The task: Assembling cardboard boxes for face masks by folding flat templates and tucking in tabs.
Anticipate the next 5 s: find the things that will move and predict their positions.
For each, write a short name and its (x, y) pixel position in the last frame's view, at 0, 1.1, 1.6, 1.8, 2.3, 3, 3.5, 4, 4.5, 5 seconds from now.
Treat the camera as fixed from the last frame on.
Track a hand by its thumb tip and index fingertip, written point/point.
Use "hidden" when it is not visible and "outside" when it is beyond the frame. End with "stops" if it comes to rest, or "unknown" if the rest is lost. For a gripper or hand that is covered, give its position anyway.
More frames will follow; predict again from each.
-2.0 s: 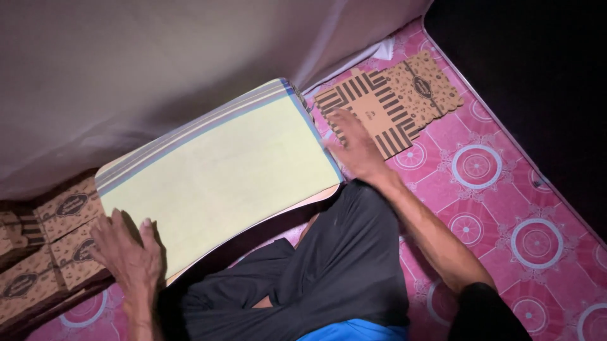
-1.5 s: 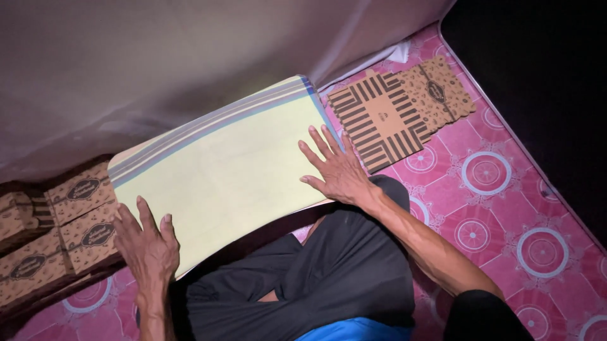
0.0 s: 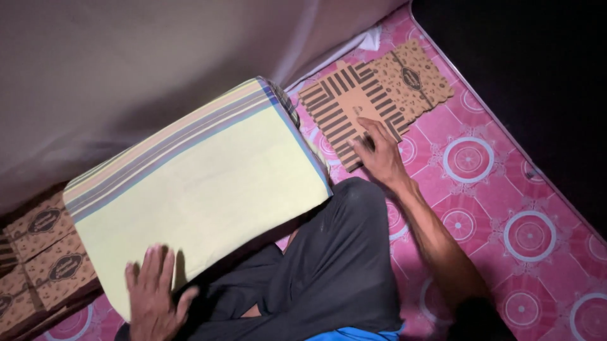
printed brown cardboard box template: (377, 101) (382, 100) (381, 101) (382, 99) (403, 63) (276, 134) (202, 203) (196, 209) (204, 202) (195, 207)
left hand: (196, 290)/(171, 252) (292, 170)/(273, 147) (291, 169)/(274, 147) (291, 168)/(275, 147) (290, 169)/(274, 149) (242, 188)/(247, 197) (150, 271)/(147, 261) (151, 287)/(105, 278) (187, 279)/(180, 256) (159, 290)/(157, 266)
right hand: (353, 145)/(359, 121) (355, 154)/(354, 147) (364, 154)/(355, 141) (365, 144)/(359, 133) (437, 90)/(434, 80) (276, 233)/(262, 215) (274, 231)/(259, 194) (273, 234)/(254, 198) (256, 229)/(241, 210) (257, 220)/(237, 213)

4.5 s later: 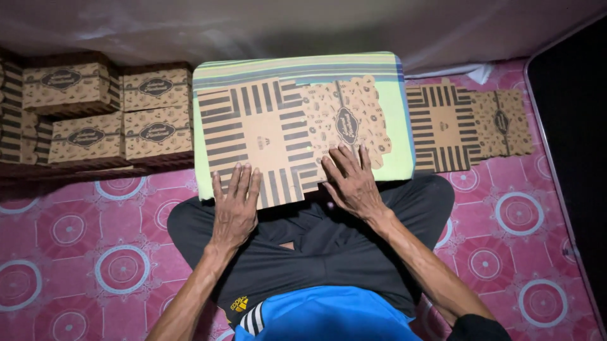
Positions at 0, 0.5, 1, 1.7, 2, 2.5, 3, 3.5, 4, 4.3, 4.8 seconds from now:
printed brown cardboard box template: (293, 135) (293, 134) (293, 135) (300, 146) (296, 122) (296, 123) (297, 122) (295, 128) (295, 120) (300, 132) (298, 155)
left hand: (250, 194)/(259, 169) (235, 189)/(246, 167) (230, 179)/(238, 164) (207, 100)/(207, 104) (226, 92)/(225, 89) (243, 143)/(246, 95) (242, 120)/(222, 119) (236, 134)/(216, 125) (231, 126)/(227, 118) (235, 136)/(245, 124) (243, 172)/(250, 160)
right hand: (324, 181)/(322, 158) (337, 172)/(325, 157) (336, 151)/(335, 145) (358, 100)/(355, 89) (358, 85)/(361, 87) (349, 105)/(343, 96) (371, 109)/(360, 98) (364, 128)/(334, 125) (359, 129)/(329, 124) (354, 153)/(331, 147) (347, 193)/(327, 185)

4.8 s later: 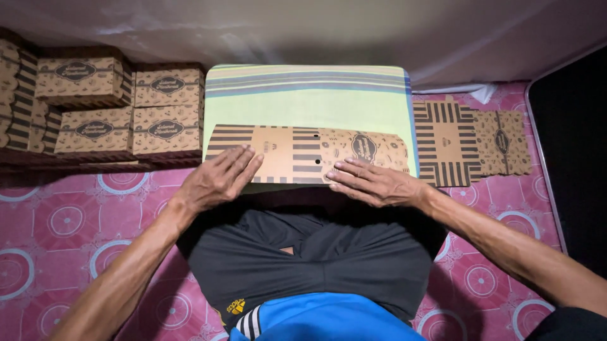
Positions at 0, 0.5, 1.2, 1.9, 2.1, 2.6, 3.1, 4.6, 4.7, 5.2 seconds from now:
printed brown cardboard box template: (306, 154) (306, 146) (305, 134) stops
left hand: (251, 168)/(260, 157) (254, 163)/(259, 152) (254, 163)/(267, 143) (276, 156)/(270, 132) stops
right hand: (352, 192)/(332, 184) (351, 186)/(332, 177) (347, 172)/(328, 167) (355, 168)/(352, 140) (373, 160)/(366, 144) (374, 155)/(370, 146) (374, 148)/(370, 142) (384, 162)/(399, 127) (382, 164)/(394, 134) (382, 164)/(384, 151)

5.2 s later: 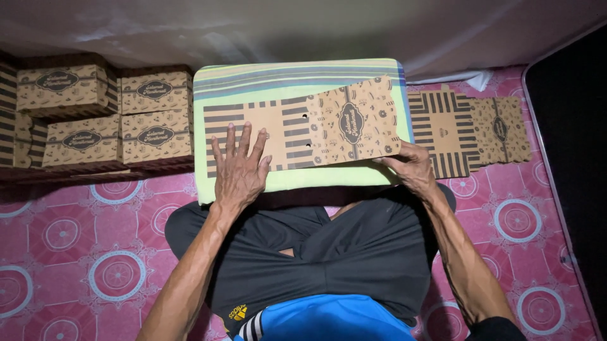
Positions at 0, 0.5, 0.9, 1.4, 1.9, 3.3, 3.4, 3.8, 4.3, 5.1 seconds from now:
left hand: (270, 157)/(265, 132) (269, 157)/(264, 132) (269, 157)/(264, 132) (270, 156)/(265, 132) (269, 156)/(263, 131) (267, 131)/(255, 104) (269, 131)/(256, 103) (304, 128)/(298, 104) (258, 125)/(250, 101) (350, 124)/(345, 99)
right hand: (380, 162)/(382, 149) (383, 155)/(382, 147) (392, 155)/(385, 153) (385, 147)/(390, 144) (356, 140)/(368, 117) (318, 86)/(334, 91) (319, 86)/(335, 91) (308, 120)/(305, 100) (327, 125)/(336, 96) (352, 123)/(351, 98)

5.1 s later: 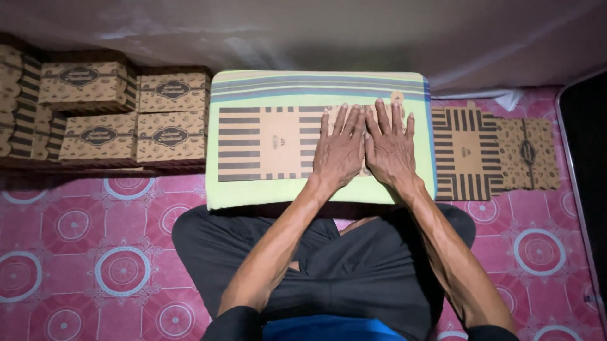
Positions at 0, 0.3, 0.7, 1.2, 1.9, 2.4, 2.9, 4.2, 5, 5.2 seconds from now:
left hand: (363, 138)/(359, 112) (338, 138)/(332, 112) (252, 136)/(243, 111) (343, 156)/(327, 131) (240, 170)/(232, 148) (266, 164)/(260, 150) (317, 133)/(310, 107) (248, 139)/(243, 112) stops
right hand: (365, 137)/(366, 111) (365, 135)/(365, 110) (364, 135)/(365, 110) (357, 136)/(364, 109) (359, 135)/(363, 110) (358, 137)/(361, 110) (360, 140)/(358, 112) (372, 121)/(376, 98) (381, 117)/(385, 101) (385, 110)/(385, 99)

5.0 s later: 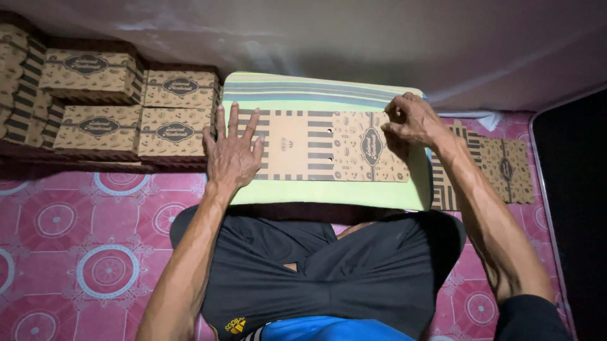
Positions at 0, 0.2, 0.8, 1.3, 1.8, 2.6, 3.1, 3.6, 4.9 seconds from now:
printed brown cardboard box template: (319, 146) (319, 146) (318, 146) (320, 148) (318, 147) (313, 155) (313, 157) (315, 155) (317, 152)
left hand: (260, 140)/(256, 113) (260, 140)/(256, 113) (259, 142)/(255, 115) (351, 145)/(345, 119) (387, 131)/(393, 114) (399, 135)/(396, 138) (399, 136)/(394, 136) (383, 155)/(381, 130) (279, 133)/(278, 110)
right hand: (384, 128)/(388, 113) (388, 121)/(389, 111) (351, 133)/(358, 114) (359, 137)/(366, 114) (394, 147)/(411, 117) (413, 143)/(415, 125) (412, 134)/(410, 146) (404, 133)/(406, 143) (369, 156)/(379, 129)

